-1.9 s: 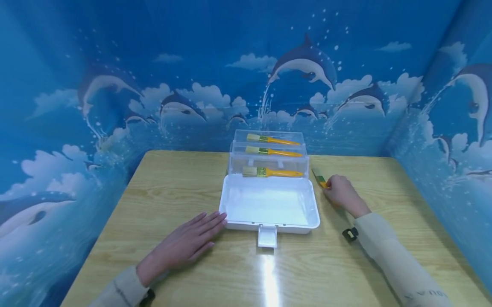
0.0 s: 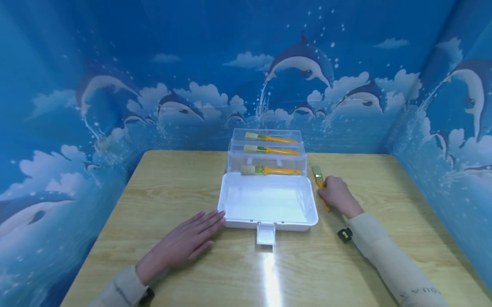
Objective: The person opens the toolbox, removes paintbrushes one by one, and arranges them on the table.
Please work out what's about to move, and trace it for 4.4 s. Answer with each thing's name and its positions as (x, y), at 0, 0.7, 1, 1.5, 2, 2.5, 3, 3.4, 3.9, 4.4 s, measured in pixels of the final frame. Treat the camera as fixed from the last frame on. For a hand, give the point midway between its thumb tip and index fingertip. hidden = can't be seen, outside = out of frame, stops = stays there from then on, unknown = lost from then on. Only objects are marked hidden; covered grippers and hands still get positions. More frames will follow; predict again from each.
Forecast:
orange-handled paintbrush: (321, 184) (327, 200) stops
right hand: (321, 192) (322, 190) (323, 190) (317, 188) (302, 178) (288, 173) (276, 174) (273, 174) stops

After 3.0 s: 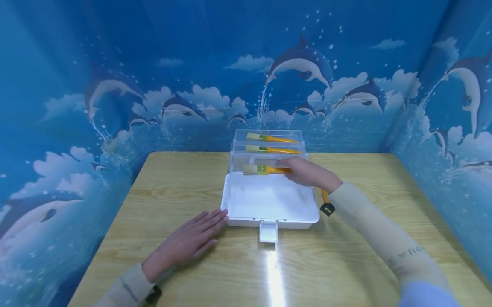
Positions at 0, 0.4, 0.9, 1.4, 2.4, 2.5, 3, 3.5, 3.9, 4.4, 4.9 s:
wide orange-handled paintbrush: (272, 170) (272, 170) (272, 170) (271, 171) (273, 167) (274, 166) (276, 165) (280, 164) (284, 164) (295, 164) (306, 162)
right hand: (277, 173) (275, 173) (274, 175) (273, 173) (276, 169) (277, 168) (280, 168) (284, 167) (288, 167) (299, 168) (311, 165)

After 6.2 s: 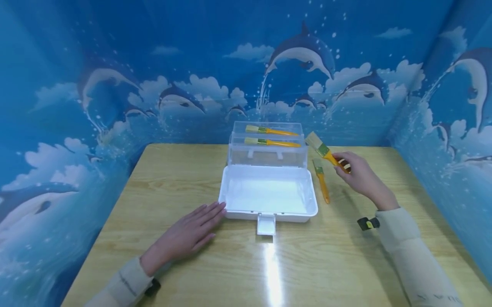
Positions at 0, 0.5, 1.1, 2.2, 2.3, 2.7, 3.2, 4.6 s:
wide orange-handled paintbrush: (331, 157) (332, 160) (334, 162) (337, 172) (338, 173) (338, 174) (336, 177) (335, 177)
right hand: (334, 162) (334, 165) (338, 167) (341, 176) (340, 177) (341, 178) (339, 180) (340, 188)

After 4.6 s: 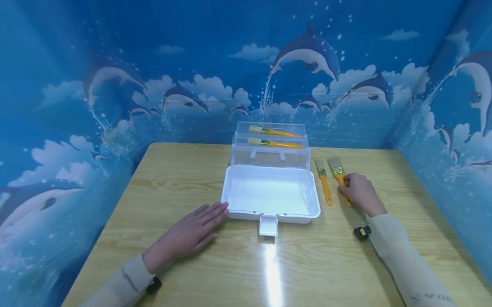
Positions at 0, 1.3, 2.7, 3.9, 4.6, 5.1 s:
right hand: (342, 189) (342, 186) (300, 186) (278, 150) (275, 141) (276, 143)

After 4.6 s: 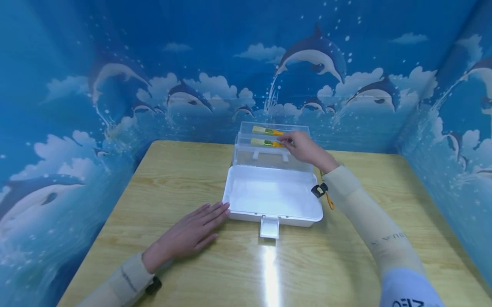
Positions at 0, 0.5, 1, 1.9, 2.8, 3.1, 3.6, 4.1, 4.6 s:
orange-handled paintbrush: (278, 145) (278, 144) (278, 145) (279, 143) (281, 141) (282, 140) (286, 141) (292, 146) (300, 150)
right hand: (279, 142) (279, 144) (280, 146) (280, 145) (281, 142) (283, 142) (286, 144) (293, 148) (300, 153)

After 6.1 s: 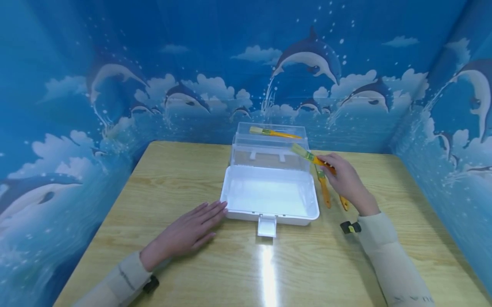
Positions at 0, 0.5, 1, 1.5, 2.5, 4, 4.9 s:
orange-handled paintbrush: (317, 160) (323, 165) (327, 169) (331, 172) (344, 180) (358, 183) (359, 186)
right hand: (318, 163) (323, 165) (328, 170) (331, 173) (343, 181) (357, 184) (359, 187)

